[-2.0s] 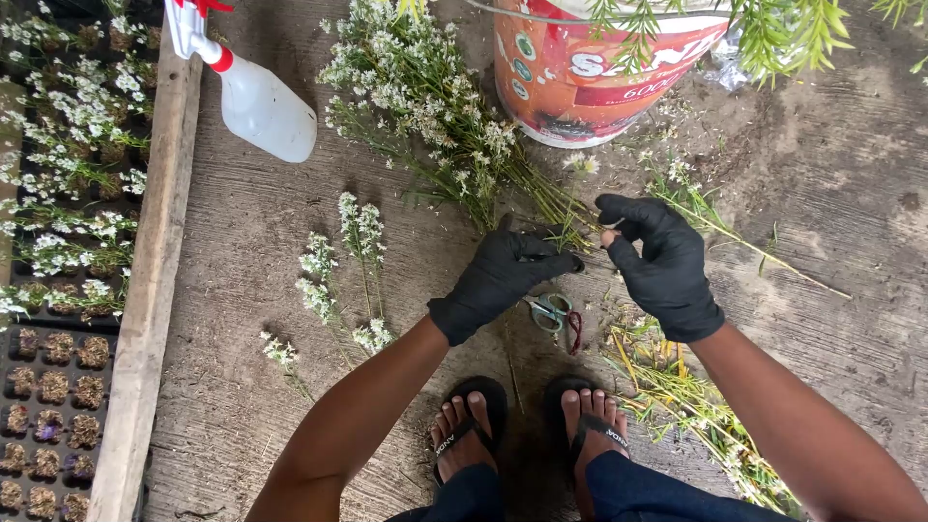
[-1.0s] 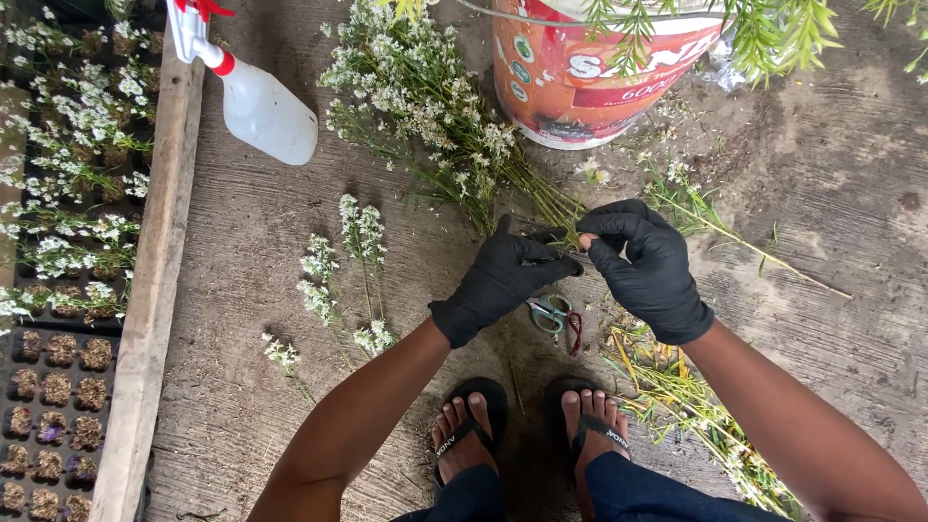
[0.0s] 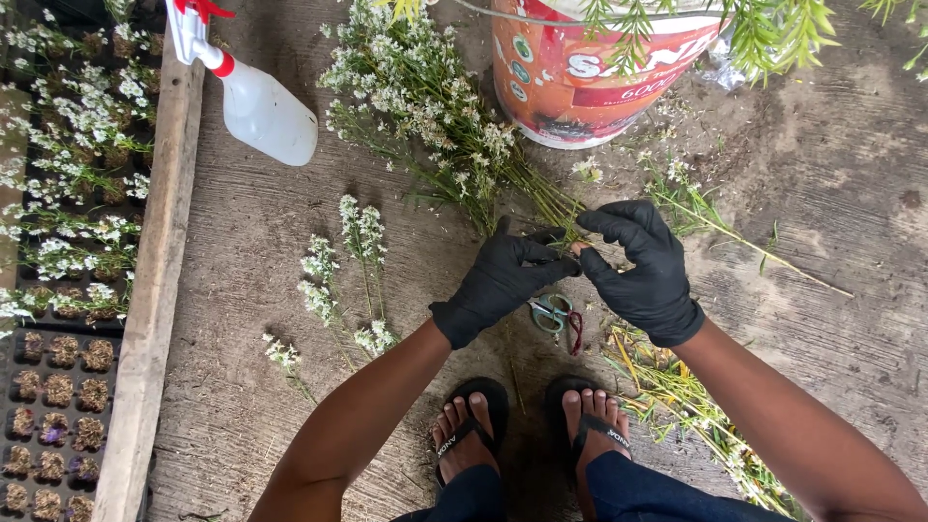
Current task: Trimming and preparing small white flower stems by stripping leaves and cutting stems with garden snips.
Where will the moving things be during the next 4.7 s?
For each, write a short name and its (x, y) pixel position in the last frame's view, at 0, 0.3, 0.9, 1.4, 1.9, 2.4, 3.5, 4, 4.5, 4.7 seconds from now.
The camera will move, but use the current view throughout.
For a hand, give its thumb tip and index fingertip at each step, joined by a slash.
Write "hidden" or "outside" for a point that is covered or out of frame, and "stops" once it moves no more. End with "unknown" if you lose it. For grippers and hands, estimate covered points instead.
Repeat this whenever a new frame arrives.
left hand: (581, 267)/(574, 261) (578, 271)/(573, 263) (580, 272)/(574, 266) (583, 271)/(575, 268) (586, 262)/(577, 265) (581, 261)/(578, 268) (578, 273)/(574, 280) (578, 279)/(573, 282) (578, 277)/(575, 282) (576, 266)/(579, 273)
right hand: (573, 239)/(584, 213) (573, 238)/(590, 216) (578, 238)/(583, 225) (577, 252)/(576, 239) (593, 252)/(591, 240) (616, 244)/(629, 242) (577, 261)/(572, 252) (576, 261)/(570, 256) (576, 264)/(567, 258) (583, 260)/(576, 253)

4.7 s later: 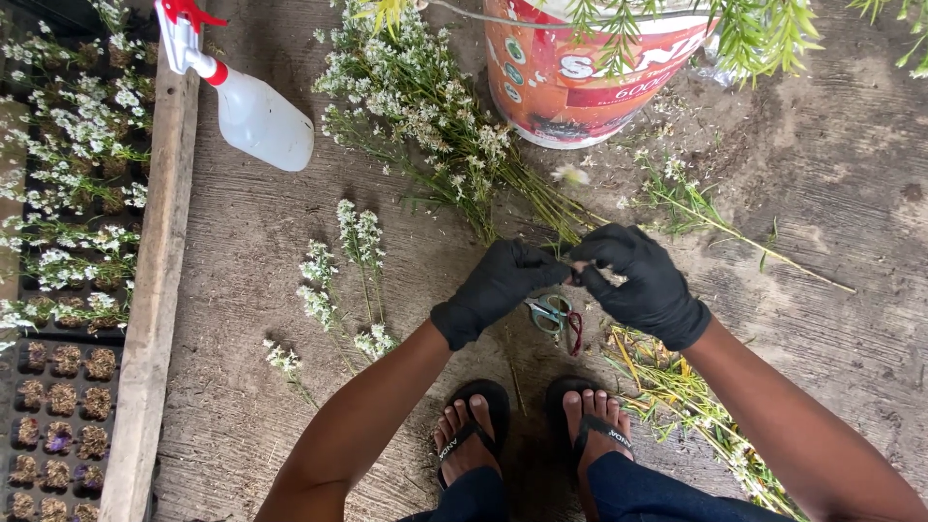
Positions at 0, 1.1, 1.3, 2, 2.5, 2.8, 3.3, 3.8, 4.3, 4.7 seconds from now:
small white flower stem: (558, 246) (532, 241) stops
left hand: (572, 269)/(575, 275) (538, 247)/(549, 245) (535, 250)/(544, 249) (538, 249)/(545, 246) (539, 249)/(545, 248) (532, 248)/(537, 243) (532, 251)/(538, 253) (535, 253)/(541, 255) (546, 254)/(544, 255) (546, 255)/(546, 256)
right hand: (578, 262)/(571, 255) (614, 314)/(622, 307) (605, 302)/(608, 304) (610, 316)/(602, 305) (640, 325)/(638, 317) (619, 300)/(636, 315) (629, 302)/(630, 291) (667, 266)/(590, 262) (654, 277)/(599, 274) (629, 269)/(621, 273)

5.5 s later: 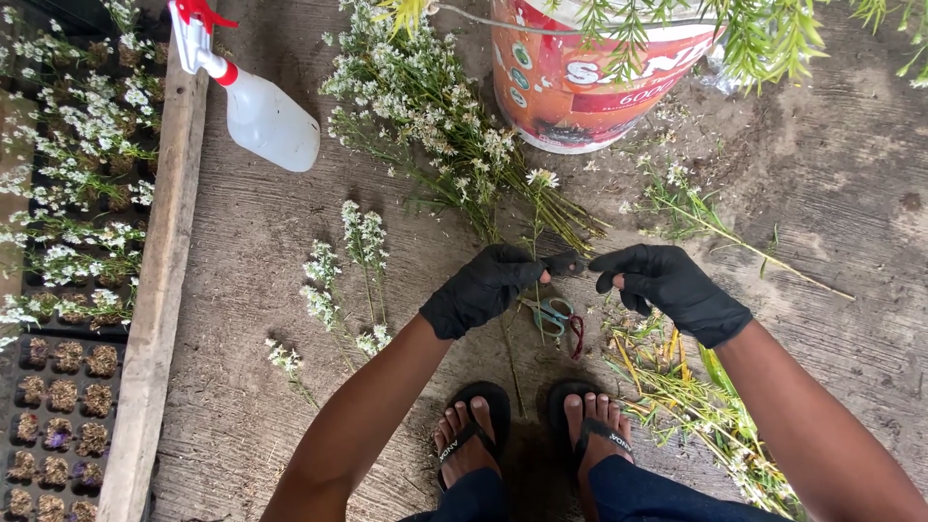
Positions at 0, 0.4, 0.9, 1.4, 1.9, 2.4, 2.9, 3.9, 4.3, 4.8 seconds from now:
small white flower stem: (535, 252) (535, 253) (548, 256) (556, 257) (549, 254) (564, 267) (562, 258) (554, 253) stops
left hand: (546, 264)/(549, 264) (550, 264)/(551, 266) (554, 276)/(555, 279) (573, 286)/(566, 279) (574, 276)/(566, 273) (571, 290)/(563, 274) (574, 290)/(566, 264) (527, 234)/(537, 214) (532, 257)/(537, 235) (560, 256)/(572, 253)
right hand: (611, 280)/(599, 265) (619, 300)/(603, 275) (604, 277)/(599, 261) (585, 266)/(581, 253) (559, 303)/(556, 315) (553, 306)/(546, 296) (554, 308)/(543, 295) (550, 303)/(546, 302) (548, 303)/(545, 305) (554, 298)/(549, 298)

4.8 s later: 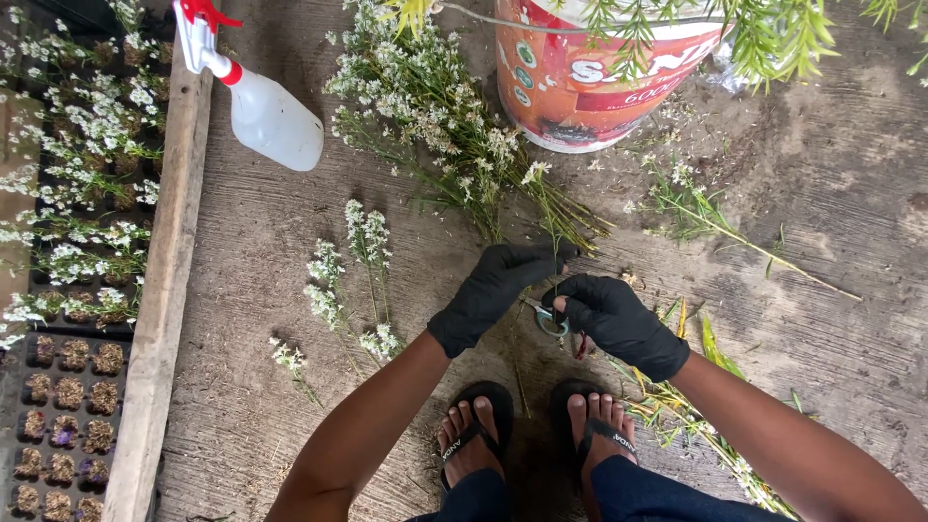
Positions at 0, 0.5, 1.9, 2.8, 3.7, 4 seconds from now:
left hand: (564, 256)/(575, 253) (564, 262)/(570, 264) (552, 260)/(565, 253) (579, 267)/(582, 265) (583, 275)/(580, 270) (582, 275)/(580, 271)
right hand: (557, 298)/(552, 298) (579, 272)/(574, 269) (608, 305)/(624, 301) (592, 243)/(585, 209) (588, 245)/(579, 231) (588, 249)/(582, 239)

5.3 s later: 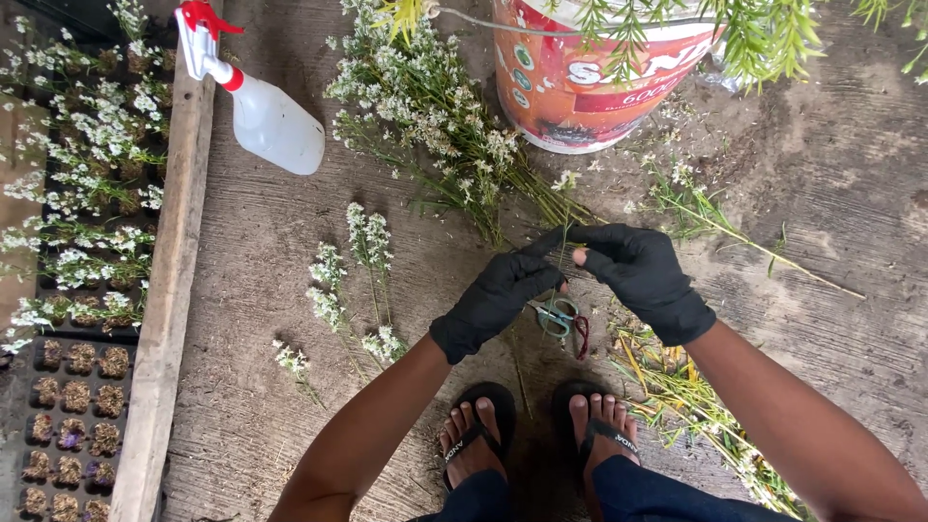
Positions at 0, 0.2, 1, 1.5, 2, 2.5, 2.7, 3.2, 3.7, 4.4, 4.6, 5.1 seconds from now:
small white flower stem: (563, 249) (563, 249) (573, 249) (586, 251) (583, 255) (558, 282) (554, 282) (538, 278) (526, 275) (515, 269) (504, 266) (503, 267)
teal-handled garden snips: (558, 316) (558, 316) (558, 316) (558, 316) (558, 316) (558, 316) (558, 316) (558, 316) (554, 314) (587, 279) (586, 257) (561, 262)
left hand: (567, 264)/(577, 273) (566, 264)/(575, 275) (575, 266)/(585, 266) (575, 284)/(584, 281) (564, 277)/(566, 243) (552, 250)/(557, 224) (558, 256)/(567, 229) (549, 249)/(554, 235) (527, 249)/(532, 242) (538, 235)/(536, 215) (531, 228)/(523, 209) (528, 232)/(513, 215)
right hand: (575, 250)/(578, 231) (578, 248)/(578, 240) (615, 300)/(619, 291) (589, 251)/(589, 246) (584, 252)/(586, 253) (556, 290)/(555, 283) (556, 289)/(553, 281) (558, 274)/(551, 274) (559, 333)/(560, 303) (589, 304)/(596, 258) (591, 283)/(596, 235) (578, 290)/(578, 235)

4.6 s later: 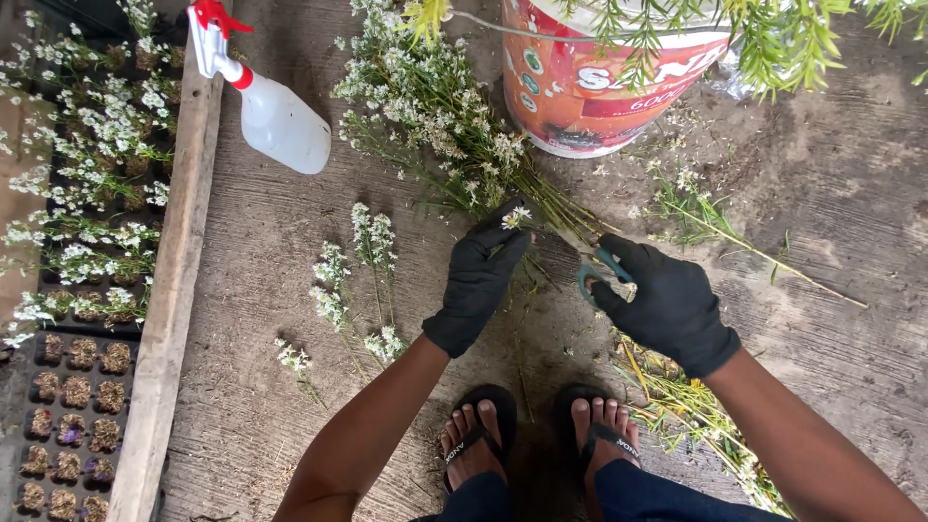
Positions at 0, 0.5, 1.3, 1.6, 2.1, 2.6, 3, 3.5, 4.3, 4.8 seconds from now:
teal-handled garden snips: (594, 261) (571, 265) (609, 270) (572, 267) (562, 257) (559, 258) (560, 260) (560, 260) (570, 266) (565, 322)
left hand: (539, 231)/(531, 212) (536, 235)/(521, 218) (534, 223)/(529, 219) (531, 230)/(524, 221) (538, 236)/(525, 224) (534, 235)/(528, 231) (529, 241)/(522, 237) (543, 240)/(534, 232) stops
right hand: (597, 287)/(603, 239) (585, 294)/(587, 239) (616, 294)/(614, 245) (580, 289)/(576, 252) (577, 282)/(572, 245) (572, 284)/(567, 248) (571, 285)/(568, 251) (571, 286)/(571, 252) (578, 289)/(576, 250) (581, 351)/(579, 327)

